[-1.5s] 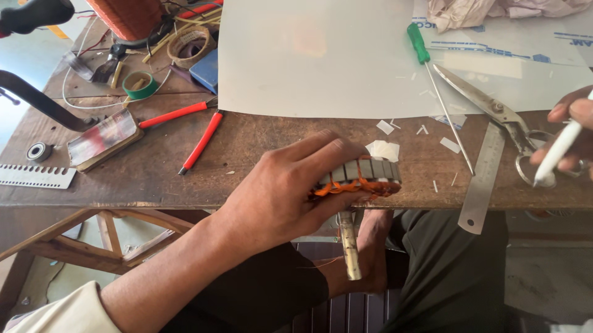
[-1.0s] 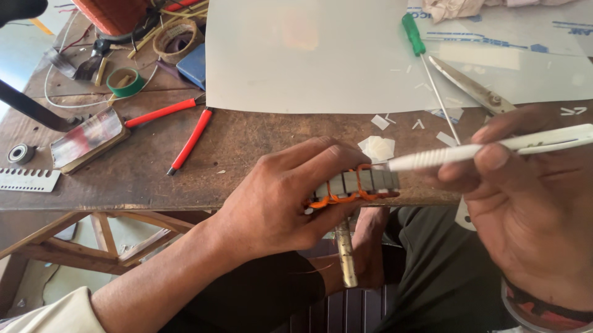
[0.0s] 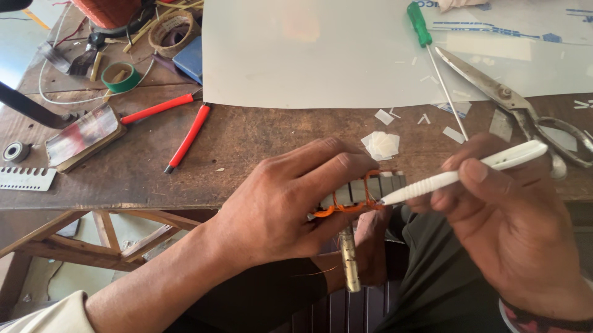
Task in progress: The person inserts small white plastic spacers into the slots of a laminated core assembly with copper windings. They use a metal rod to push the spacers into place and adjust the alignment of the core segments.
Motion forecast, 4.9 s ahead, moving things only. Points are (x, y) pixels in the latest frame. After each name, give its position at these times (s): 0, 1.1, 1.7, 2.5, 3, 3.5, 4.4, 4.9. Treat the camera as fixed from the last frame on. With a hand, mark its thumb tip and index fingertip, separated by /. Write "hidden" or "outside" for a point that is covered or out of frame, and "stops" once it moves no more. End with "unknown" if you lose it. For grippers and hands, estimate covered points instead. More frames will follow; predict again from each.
laminated stator core with copper windings and shaft: (354, 194) (339, 173) (315, 173) (325, 159) (328, 159) (338, 184) (345, 190) (346, 189)
white pen: (465, 174) (522, 130) (499, 66) stops
small white plastic spacer: hidden hidden hidden (427, 177) (419, 175) (385, 201) (367, 212) (367, 206)
left hand: (361, 217)/(376, 167) (338, 194)/(363, 143) (338, 171)/(355, 104) (321, 175)/(344, 138) (346, 169)/(354, 143) (361, 212)/(374, 150) (357, 217)/(371, 151) (353, 216)/(368, 147)
right hand: (478, 170)/(455, 171) (500, 117)/(502, 143) (401, 204)/(402, 163) (442, 186)/(435, 165) (435, 185)/(434, 171) (392, 204)/(398, 184) (378, 250)/(386, 229) (371, 244)/(375, 223)

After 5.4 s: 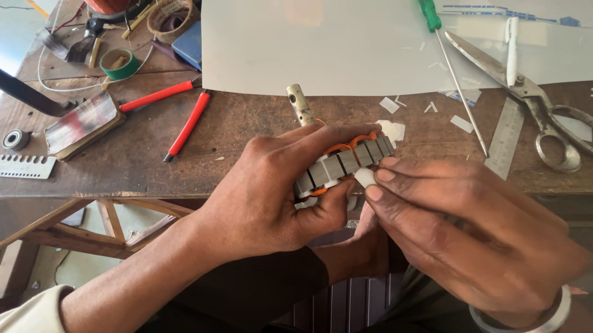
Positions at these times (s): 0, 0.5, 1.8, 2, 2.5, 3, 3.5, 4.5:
laminated stator core with copper windings and shaft: (343, 166) (349, 164) (350, 171) (347, 203) (351, 215) (352, 220) (352, 217) (351, 172)
small white plastic spacer: (365, 178) (366, 174) (366, 183) (370, 218) (372, 236) (370, 235) (365, 228) (326, 180)
left hand: (341, 189)/(368, 123) (351, 187)/(366, 122) (373, 212)/(365, 130) (381, 260)/(373, 159) (386, 267)/(374, 183) (381, 272)/(378, 187) (374, 272)/(370, 188) (374, 201)/(378, 139)
right hand: (373, 223)/(371, 197) (381, 212)/(376, 189) (378, 199)/(382, 175) (377, 221)/(384, 171) (374, 254)/(375, 199) (379, 250)/(383, 211) (371, 237)/(383, 205) (436, 203)/(437, 182)

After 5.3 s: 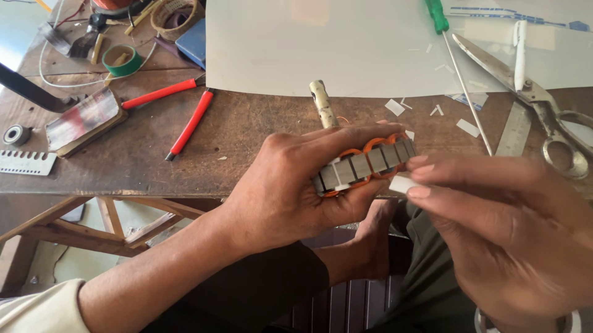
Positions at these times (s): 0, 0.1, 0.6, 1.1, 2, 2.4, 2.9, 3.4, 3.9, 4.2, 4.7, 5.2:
laminated stator core with copper windings and shaft: (363, 166) (366, 168) (367, 172) (367, 172) (367, 160) (368, 162) (378, 192) (378, 215) (376, 217) (375, 217) (357, 174) (328, 148)
small white plastic spacer: (338, 175) (341, 178) (341, 183) (341, 184) (348, 170) (350, 173) (364, 210) (366, 238) (365, 241) (363, 242) hidden hidden
small white plastic spacer: (402, 185) (398, 189) (388, 196) (386, 193) (388, 172) (387, 170) (399, 208) (398, 237) (397, 237) (394, 236) hidden hidden
left hand: (377, 192)/(391, 129) (379, 194)/(394, 130) (371, 200)/(392, 131) (373, 200)/(392, 129) (368, 186)/(391, 119) (373, 191)/(390, 118) (405, 237)/(397, 141) (408, 264)/(406, 182) (408, 261)/(405, 181) (411, 261)/(404, 180) (374, 202)/(371, 121) (351, 171)/(343, 115)
right hand: (415, 200)/(422, 189) (411, 212)/(418, 195) (399, 240)/(405, 213) (395, 237)/(403, 212) (415, 222)/(402, 191) (404, 206)/(403, 178) (399, 217)/(411, 177) (401, 249)/(402, 210) (405, 236)/(410, 216) (408, 231)/(415, 219) (430, 183)/(438, 142) (409, 209)/(409, 183)

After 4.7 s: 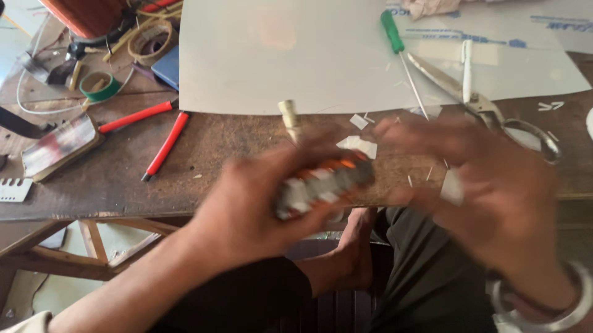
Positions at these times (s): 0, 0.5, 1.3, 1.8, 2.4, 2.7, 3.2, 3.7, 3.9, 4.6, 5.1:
laminated stator core with copper windings and shaft: (323, 185) (298, 162) (314, 162) (312, 159) (320, 175) (327, 187) (330, 197) (327, 196) (323, 196) (329, 178) (333, 179)
small white plastic spacer: hidden hidden hidden hidden (294, 181) (304, 195) (307, 207) (305, 208) (306, 204) (315, 187) (320, 191)
small white plastic spacer: hidden hidden hidden (390, 156) (400, 174) (361, 203) (355, 219) (350, 217) (348, 210) (349, 187) (348, 182)
left hand: (340, 211)/(334, 135) (320, 182)/(310, 131) (334, 183)/(327, 134) (331, 176)/(333, 135) (340, 193)/(349, 145) (346, 215)/(351, 152) (339, 220)/(354, 152) (336, 223)/(353, 149) (326, 223)/(353, 141) (340, 202)/(349, 136) (348, 210)/(340, 130)
right hand: (390, 191)/(393, 152) (383, 216)/(380, 191) (381, 170)/(376, 161) (407, 164)/(412, 154) (415, 182)/(427, 165) (382, 221)/(381, 208) (371, 260)/(370, 236) (367, 258)/(360, 234) (370, 261)/(353, 232) (370, 241)/(359, 207) (376, 233)/(359, 192)

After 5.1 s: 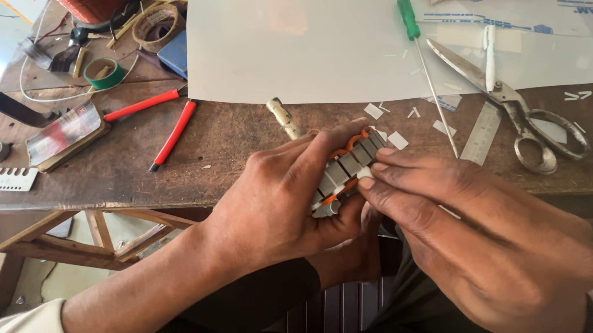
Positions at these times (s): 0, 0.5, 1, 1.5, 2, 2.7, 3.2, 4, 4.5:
laminated stator core with copper windings and shaft: (347, 171) (356, 183) (346, 218) (346, 219) (301, 160) (304, 157) (337, 183) (320, 150) (329, 148)
small white plastic spacer: (364, 174) (369, 197) (367, 235) (363, 232) (275, 164) (292, 179) (305, 190) hidden hidden
small white plastic spacer: hidden hidden hidden hidden hidden (382, 185) (420, 166) (445, 180) (460, 189)
left hand: (362, 204)/(356, 120) (372, 214)/(363, 130) (379, 268)/(371, 180) (374, 270)/(369, 183) (307, 183)/(321, 117) (328, 182)/(324, 126) (361, 209)/(369, 151) (331, 176)/(333, 133) (344, 153)/(346, 128)
right hand: (392, 228)/(376, 184) (392, 218)/(390, 188) (378, 253)/(381, 210) (367, 238)/(377, 216) (379, 293)/(376, 264) (392, 210)/(394, 189) (440, 175)/(438, 161) (409, 198)/(409, 149) (455, 195)/(469, 181)

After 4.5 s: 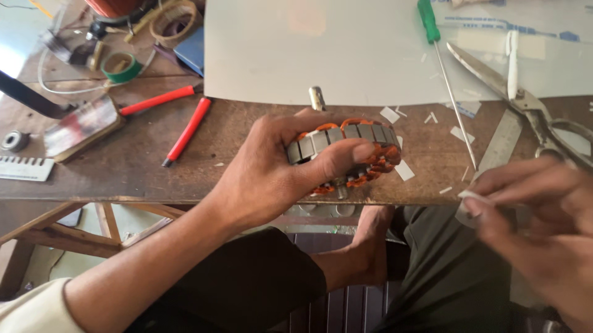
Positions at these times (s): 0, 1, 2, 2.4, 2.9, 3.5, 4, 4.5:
laminated stator core with copper windings and shaft: (343, 151) (364, 186) (367, 188) (363, 181) (364, 175) (366, 178) (367, 223) (367, 233)
small white plastic spacer: hidden (343, 196) (345, 201) (345, 189) (348, 184) hidden hidden hidden
small white plastic spacer: (474, 197) (397, 209) (389, 209) (384, 194) (384, 185) (385, 183) (393, 244) (387, 254)
left hand: (360, 157)/(361, 131) (376, 213)/(396, 143) (373, 220)/(396, 143) (367, 208)/(398, 130) (365, 201)/(396, 127) (377, 215)/(382, 133) (399, 288)/(398, 183) (393, 287)/(401, 193)
right hand: (470, 203)/(485, 190) (409, 241)/(415, 220) (401, 254)/(402, 227) (404, 241)/(396, 216) (403, 235)/(397, 202) (404, 210)/(402, 188) (392, 254)/(392, 200) (414, 273)/(409, 232)

